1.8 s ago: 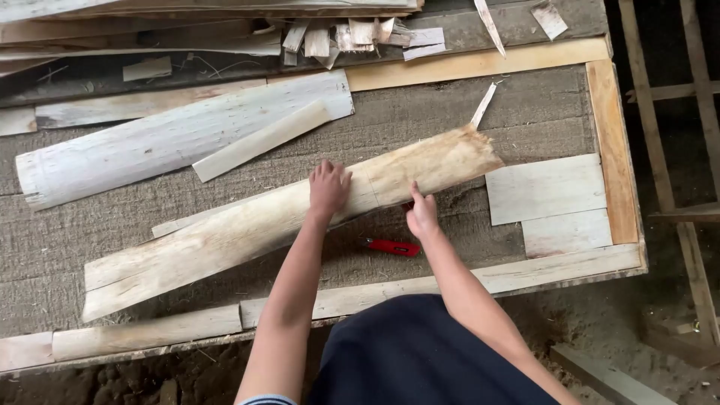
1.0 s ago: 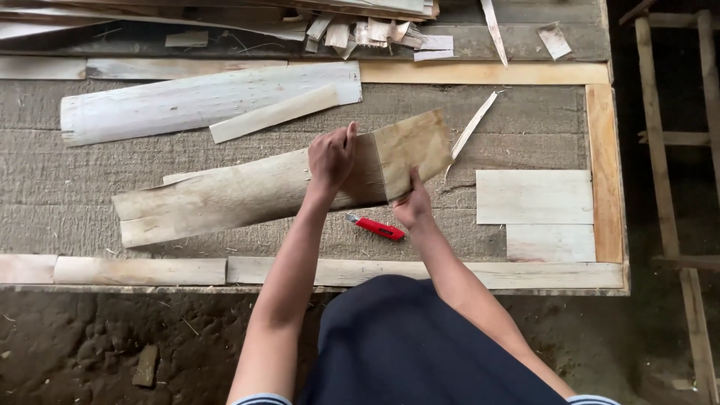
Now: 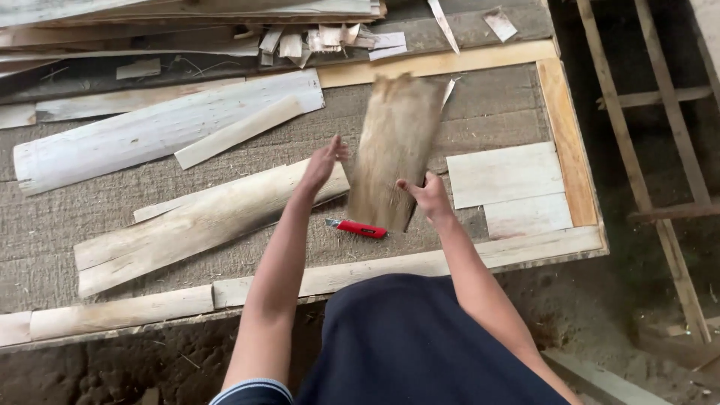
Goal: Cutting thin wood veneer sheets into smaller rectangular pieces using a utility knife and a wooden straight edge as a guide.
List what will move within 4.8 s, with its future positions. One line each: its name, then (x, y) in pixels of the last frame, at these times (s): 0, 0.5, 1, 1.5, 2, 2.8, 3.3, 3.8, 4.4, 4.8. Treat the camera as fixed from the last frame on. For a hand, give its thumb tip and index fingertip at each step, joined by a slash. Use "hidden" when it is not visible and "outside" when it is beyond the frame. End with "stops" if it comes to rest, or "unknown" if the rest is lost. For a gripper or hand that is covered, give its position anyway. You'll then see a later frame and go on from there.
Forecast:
long curved tan veneer sheet: (208, 225) (199, 219) (203, 212) (201, 211) (162, 216) (121, 227) stops
short tan veneer piece: (394, 152) (354, 170) (387, 173) (372, 160) (377, 147) (339, 152) (338, 150) (338, 154) (339, 160) (338, 160)
red utility knife: (359, 228) (359, 228) (359, 228) (359, 228) (359, 228) (368, 217) (395, 192) (389, 176) (374, 133) (374, 135)
pale veneer strip with a knot hole: (197, 197) (197, 197) (197, 197) (197, 197) (221, 191) (223, 212) stops
left hand: (338, 136)/(350, 148) (341, 178)/(331, 165) (304, 214)/(292, 166) (299, 209)/(293, 157) (270, 206)/(269, 152) (324, 181)/(329, 138) (326, 177)/(333, 128) (335, 182)/(334, 134) (358, 176)/(358, 146) (359, 176)/(358, 146)
right hand: (390, 180)/(406, 174) (373, 202)/(380, 191) (400, 195)/(405, 187) (371, 187)/(379, 178) (365, 179)/(375, 171) (355, 217)/(363, 210) (385, 185)/(387, 195) (381, 176)/(383, 187) (363, 139)/(371, 144) (363, 139)/(372, 144)

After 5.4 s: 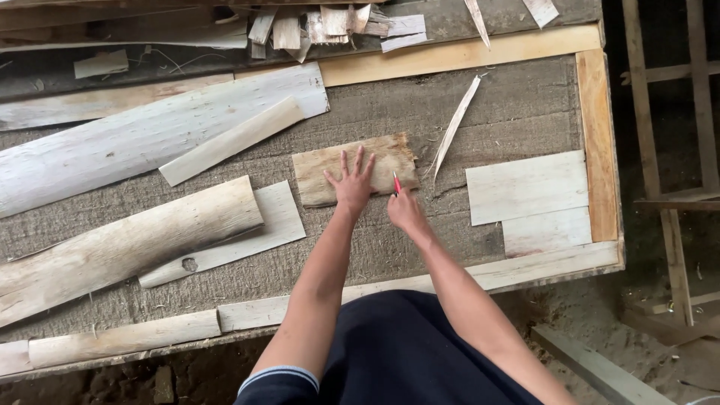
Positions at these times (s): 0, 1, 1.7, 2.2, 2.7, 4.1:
red utility knife: (397, 187) (408, 216) (419, 205) (429, 167) (426, 170) (436, 224)
pale wooden straight edge: (232, 142) (232, 142) (239, 145) (251, 106) (325, 181) (395, 198)
left hand: (373, 191)/(373, 157) (277, 181)/(270, 164) (239, 160)/(228, 133) (250, 127)/(241, 119) (330, 187)/(320, 182) (394, 202)/(383, 194)
right hand: (388, 198)/(396, 202) (399, 233)/(406, 236) (413, 225)/(421, 230) (410, 184)/(421, 185) (412, 190)/(420, 190) (418, 239)/(422, 230)

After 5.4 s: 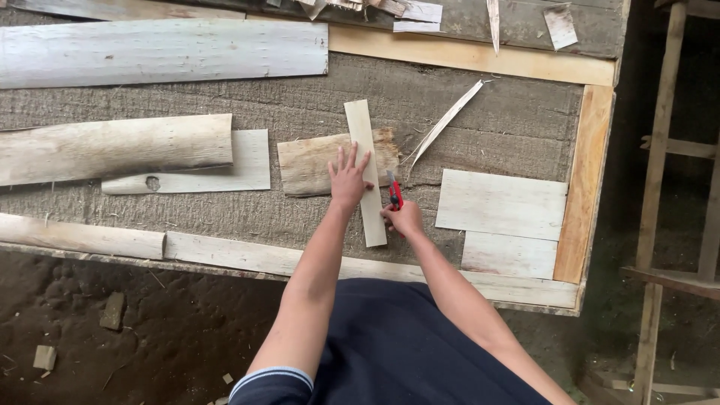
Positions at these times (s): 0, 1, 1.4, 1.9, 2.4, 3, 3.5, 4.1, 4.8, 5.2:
red utility knife: (395, 197) (390, 151) (395, 176) (392, 177) (380, 141) (373, 148) (378, 195) (385, 164) (375, 145) (379, 187)
right hand: (382, 213)/(383, 212) (378, 169)/(385, 165) (380, 198)/(389, 191) (376, 193)/(388, 191) (370, 156)/(380, 156) (367, 160)/(376, 158) (373, 208)/(383, 209) (376, 176)/(383, 184) (367, 149)/(377, 155) (373, 193)/(383, 196)

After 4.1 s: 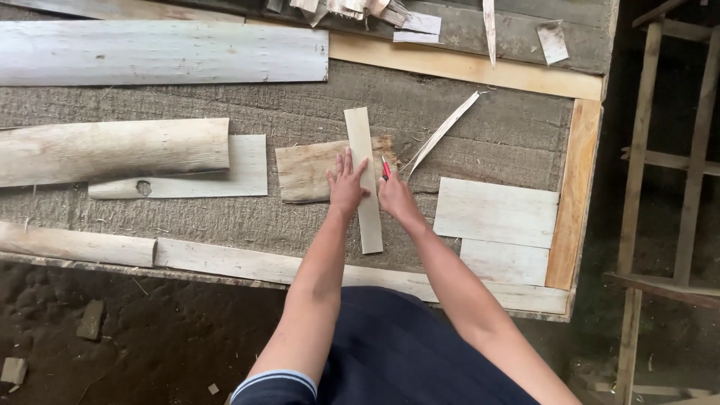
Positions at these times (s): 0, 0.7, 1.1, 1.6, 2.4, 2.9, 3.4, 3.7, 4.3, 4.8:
red utility knife: (386, 171) (374, 150) (378, 193) (384, 205) (372, 146) (375, 165) (380, 208) (384, 218) (419, 192) (396, 198)
pale wooden straight edge: (363, 180) (365, 180) (364, 180) (363, 178) (365, 181) (365, 180) (365, 179) (364, 178) (406, 143) (432, 144)
left hand: (369, 195)/(367, 160) (369, 193)/(367, 159) (368, 193)/(367, 158) (367, 191)/(365, 158) (369, 192)/(366, 159) (368, 188)/(367, 160) (369, 192)/(367, 159) (369, 191)/(363, 154) (351, 198)/(348, 139) (351, 201)/(352, 139)
right hand: (377, 183)/(383, 190) (368, 155)/(377, 161) (374, 199)/(383, 202) (372, 214)/(382, 217) (362, 158)/(376, 158) (370, 172)/(380, 171) (377, 217)/(386, 216) (365, 236)/(388, 225) (392, 211)/(418, 197) (399, 194)/(404, 195)

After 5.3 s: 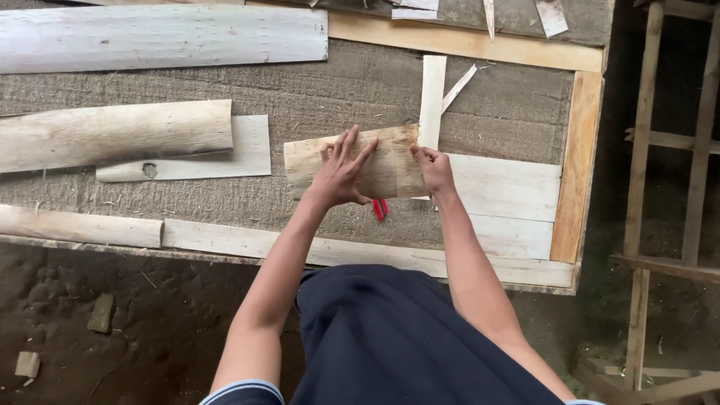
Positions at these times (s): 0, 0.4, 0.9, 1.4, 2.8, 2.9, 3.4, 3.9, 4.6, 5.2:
short tan veneer piece: (351, 165) (345, 177) (342, 187) (354, 198) (311, 197) (314, 197) (319, 194) (319, 197) (322, 220) (309, 206)
left hand: (367, 207)/(376, 140) (374, 171)/(362, 134) (381, 152)/(368, 162) (382, 137)/(374, 166) (346, 137)/(337, 156) (355, 143)/(346, 154) (360, 167)/(346, 152) (345, 168)/(325, 161) (334, 190)/(327, 176) (325, 183)/(316, 172)
right hand: (413, 145)/(413, 153) (409, 157)/(403, 161) (399, 149)/(408, 174) (404, 147)/(388, 165) (362, 193)/(362, 173) (366, 186)/(365, 180) (381, 174)/(376, 175) (380, 187)/(383, 180) (341, 182)/(342, 176) (391, 166)/(410, 159)

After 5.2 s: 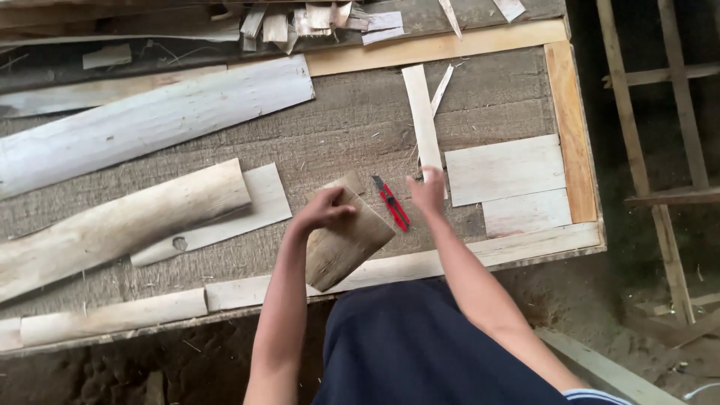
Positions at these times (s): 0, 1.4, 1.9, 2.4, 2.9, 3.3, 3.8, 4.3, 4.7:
short tan veneer piece: (343, 239) (319, 216) (337, 162) (327, 176) (336, 182) (425, 143) (508, 114) (511, 108) (510, 108)
red utility knife: (391, 205) (391, 205) (391, 205) (390, 198) (415, 200) (479, 162) (550, 122) (542, 114) (543, 116)
thin pointed veneer sliver: (440, 93) (341, 100) (215, 120) stops
left hand: (353, 213)/(340, 205) (290, 187)/(287, 180) (293, 166)/(285, 164) (305, 185)/(295, 185) (314, 188)/(301, 193) (401, 149)/(387, 156) (471, 135)/(455, 126) (482, 131)/(466, 120) (479, 132)/(465, 119)
right hand: (406, 179)/(421, 169) (337, 158)/(340, 145) (391, 166)/(386, 164) (389, 212)/(399, 200) (415, 202)/(412, 205) (478, 159)/(481, 154) (556, 117)/(558, 110) (551, 107)/(554, 100) (551, 109)/(554, 101)

